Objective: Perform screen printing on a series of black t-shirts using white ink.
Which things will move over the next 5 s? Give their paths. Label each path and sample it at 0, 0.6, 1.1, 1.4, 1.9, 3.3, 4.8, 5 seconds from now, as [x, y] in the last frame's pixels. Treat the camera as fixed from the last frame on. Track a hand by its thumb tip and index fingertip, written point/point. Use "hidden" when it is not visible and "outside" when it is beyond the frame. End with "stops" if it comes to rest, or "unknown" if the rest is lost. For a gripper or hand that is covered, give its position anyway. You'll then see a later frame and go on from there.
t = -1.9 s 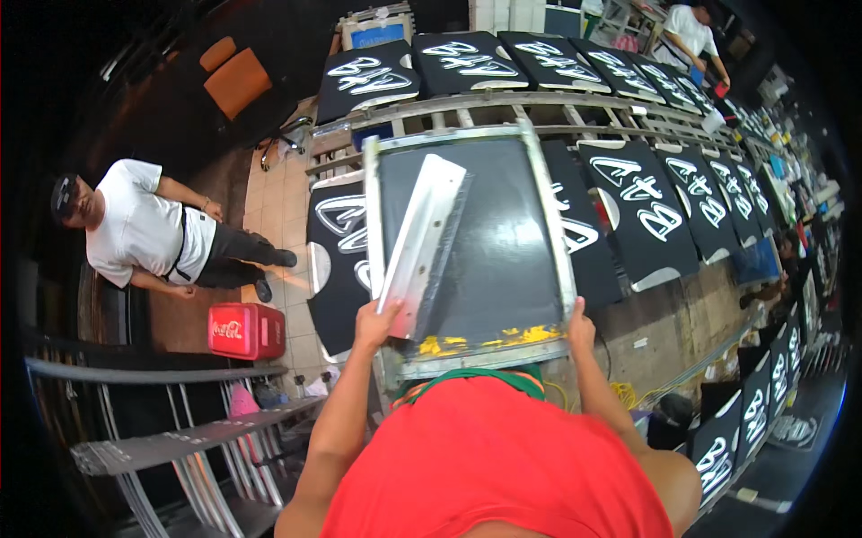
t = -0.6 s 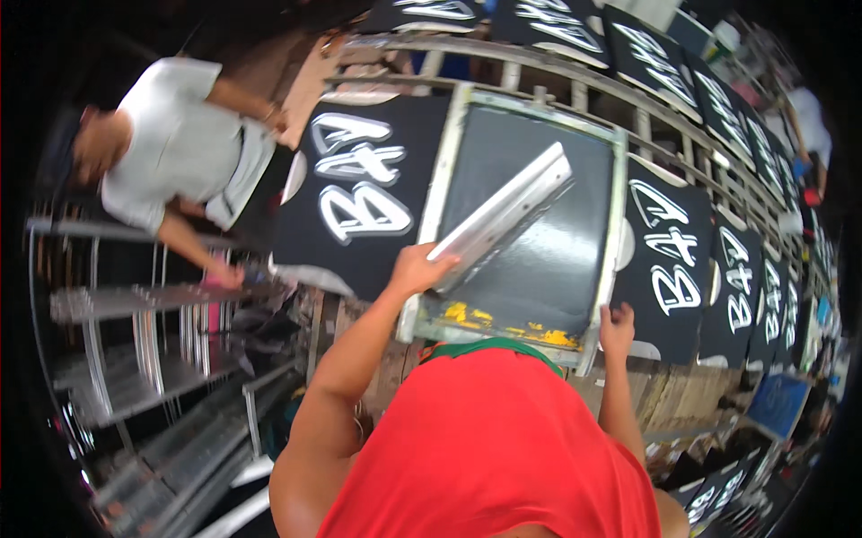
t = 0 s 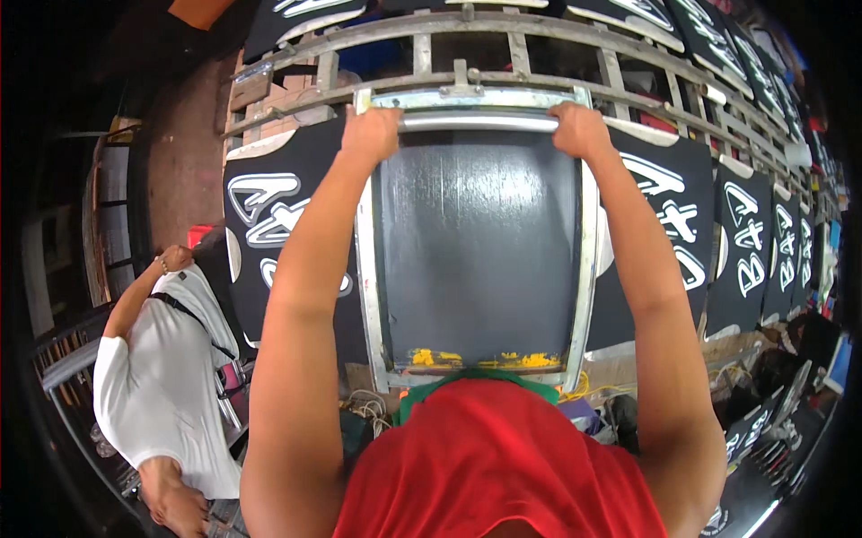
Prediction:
aluminum squeegee: [477, 124] [479, 277] [475, 134] [474, 159] [478, 318] [479, 265] [473, 108] [470, 108]
left hand: [384, 129]/[396, 113] [384, 283]/[393, 265] [391, 139]/[390, 121] [389, 166]/[390, 152] [385, 317]/[399, 299] [383, 268]/[394, 245] [387, 121]/[386, 101] [384, 116]/[383, 98]
right hand: [564, 127]/[551, 108] [572, 279]/[560, 258] [563, 137]/[558, 123] [563, 162]/[555, 148] [565, 329]/[558, 305] [570, 268]/[557, 241] [564, 116]/[559, 107] [563, 116]/[557, 106]

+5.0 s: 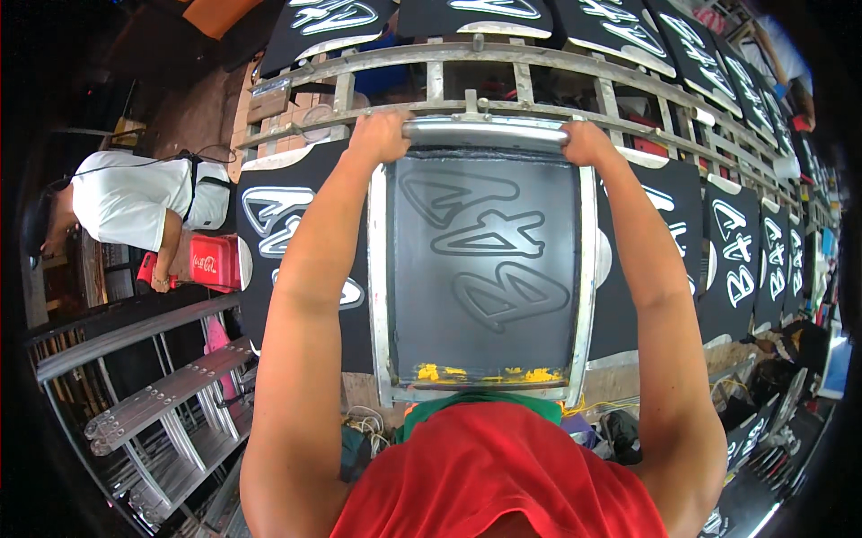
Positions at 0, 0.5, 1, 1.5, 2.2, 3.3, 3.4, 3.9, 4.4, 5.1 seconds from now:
metal-framed printing screen: [482, 262] [482, 262] [482, 262] [482, 262] [482, 262] [636, 269] [642, 264] [633, 257] [648, 261] [648, 261]
aluminum squeegee: [485, 133] [482, 133] [481, 131] [487, 171] [487, 315] [644, 272] [649, 265] [639, 258] [670, 266] [648, 244]
left hand: [406, 136]/[406, 119] [457, 212]/[471, 190] [400, 125]/[401, 126] [394, 174]/[396, 164] [413, 351]/[405, 335] [616, 319]/[592, 310] [624, 312]/[596, 305] [613, 299]/[588, 290] [628, 297]/[612, 285] [594, 247]/[601, 228]
right hand: [568, 143]/[563, 134] [570, 139]/[564, 128] [565, 136]/[562, 126] [574, 177]/[570, 169] [593, 344]/[615, 334] [707, 323]/[688, 333] [711, 321]/[691, 326] [696, 319]/[688, 327] [715, 273]/[732, 242] [695, 252]/[688, 236]

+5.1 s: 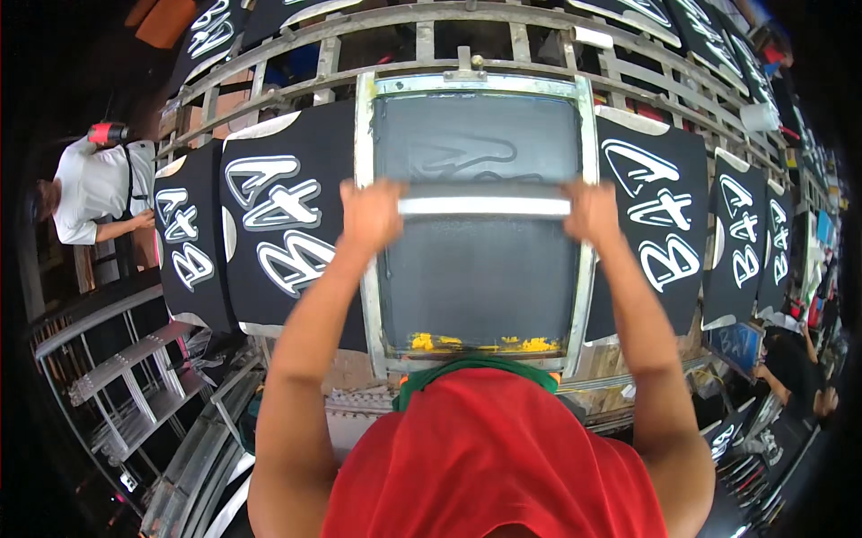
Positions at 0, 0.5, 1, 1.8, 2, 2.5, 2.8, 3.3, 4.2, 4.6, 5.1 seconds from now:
aluminum squeegee: [482, 203] [479, 148] [489, 105] [476, 145] [482, 134] [478, 203] [484, 146] [478, 315] [486, 92] [483, 95] [485, 190]
left hand: [392, 210]/[405, 189] [384, 157]/[396, 141] [399, 113]/[402, 98] [381, 175]/[398, 154] [389, 141]/[404, 122] [386, 207]/[398, 187] [390, 154]/[399, 137] [389, 309]/[397, 290] [398, 98]/[397, 83] [398, 100]/[398, 84] [389, 191]/[400, 177]
right hand: [575, 213]/[565, 192] [575, 166]/[566, 149] [572, 125]/[571, 112] [576, 184]/[570, 162] [574, 142]/[563, 129] [573, 213]/[563, 188] [574, 158]/[562, 140] [569, 316]/[559, 297] [572, 108]/[571, 100] [574, 109]/[569, 99] [577, 197]/[568, 180]

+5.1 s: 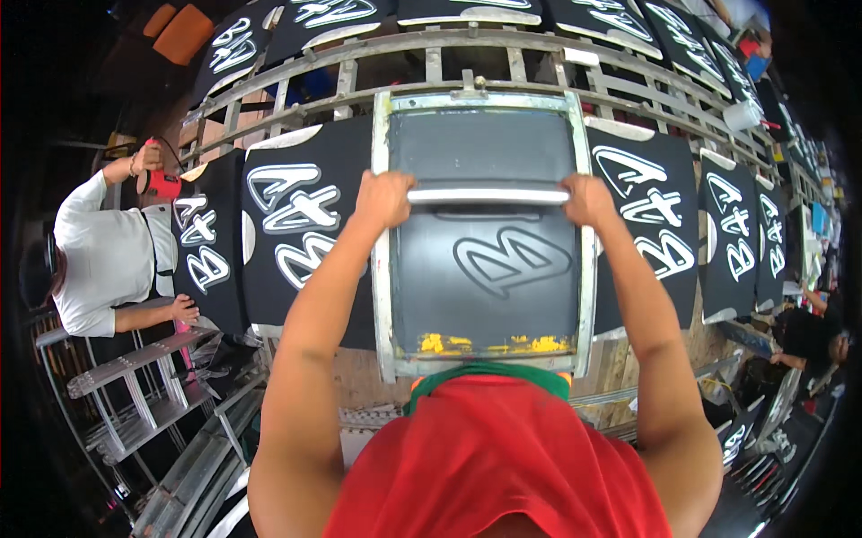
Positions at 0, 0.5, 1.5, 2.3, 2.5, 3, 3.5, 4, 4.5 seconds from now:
metal-framed printing screen: [483, 231] [483, 231] [630, 236] [634, 232] stops
aluminum squeegee: [486, 195] [494, 309] [625, 239] [634, 225] [635, 228] [642, 155] [647, 313] [643, 151] [642, 185]
left hand: [399, 198]/[409, 186] [408, 330]/[407, 312] [603, 287]/[577, 278] [615, 270]/[585, 269] [614, 274]/[585, 269] [588, 149]/[596, 135] [591, 315]/[599, 293] [589, 141]/[591, 131] [587, 182]/[591, 169]
right hand: [570, 198]/[561, 184] [588, 320]/[606, 304] [702, 285]/[684, 300] [701, 286]/[691, 295] [703, 280]/[703, 279] [687, 168]/[677, 154] [690, 308]/[683, 291] [687, 165]/[679, 153] [689, 198]/[682, 184]

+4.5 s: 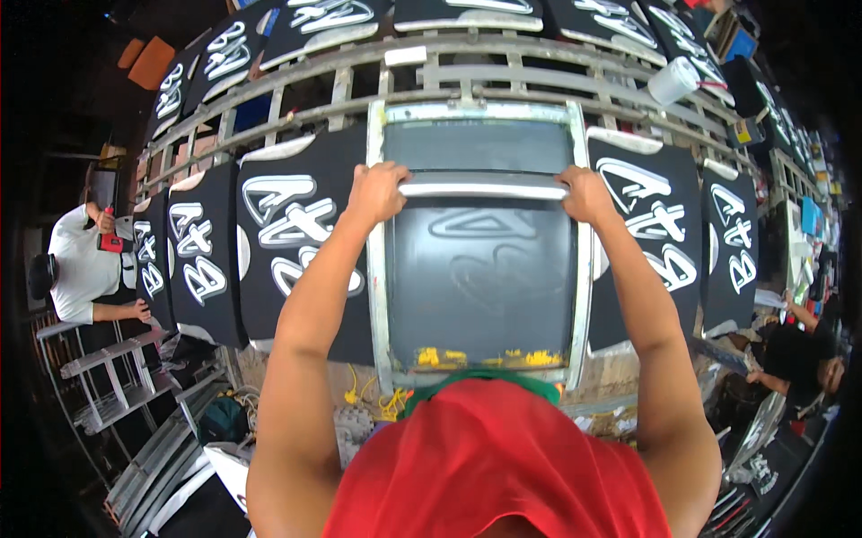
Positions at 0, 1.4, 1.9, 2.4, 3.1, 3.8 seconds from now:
aluminum squeegee: [482, 188] [489, 156] [484, 340] [481, 131] [482, 117] [480, 336]
left hand: [397, 196]/[405, 180] [398, 167]/[410, 149] [401, 342]/[411, 320] [396, 140]/[403, 127] [399, 122]/[399, 107] [394, 333]/[404, 318]
right hand: [571, 197]/[560, 180] [570, 170]/[559, 150] [569, 335]/[559, 315] [570, 144]/[564, 131] [566, 127]/[559, 114] [564, 337]/[560, 321]

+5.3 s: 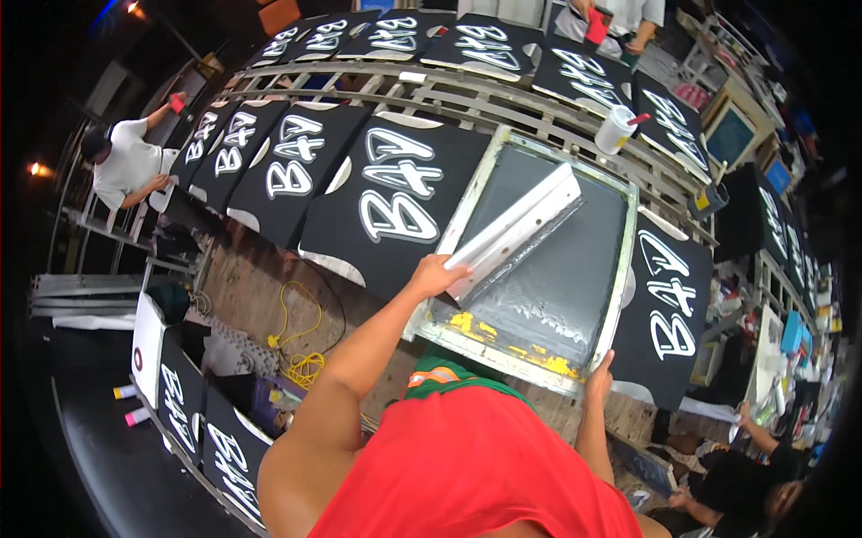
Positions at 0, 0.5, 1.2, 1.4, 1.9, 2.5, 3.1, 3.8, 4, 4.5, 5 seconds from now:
aluminum squeegee: [512, 233] [519, 235] [566, 183] [561, 201] [539, 265] [570, 177] [516, 329] [519, 323] [538, 266] [534, 280] [558, 205]
left hand: [470, 269]/[456, 262] [482, 267]/[465, 263] [504, 160]/[518, 153] [499, 174]/[510, 171] [467, 234]/[482, 228] [512, 158]/[517, 151] [444, 293]/[460, 284] [448, 291]/[467, 276] [467, 235]/[483, 227] [461, 252]/[478, 239] [491, 178]/[500, 173]
right hand: [610, 348]/[592, 365] [604, 346]/[599, 360] [622, 211]/[616, 199] [619, 229]/[613, 217] [604, 296]/[599, 281] [623, 209]/[621, 202] [582, 356]/[581, 335] [586, 350]/[581, 331] [603, 299]/[598, 278] [598, 311]/[594, 289] [622, 237]/[619, 223]

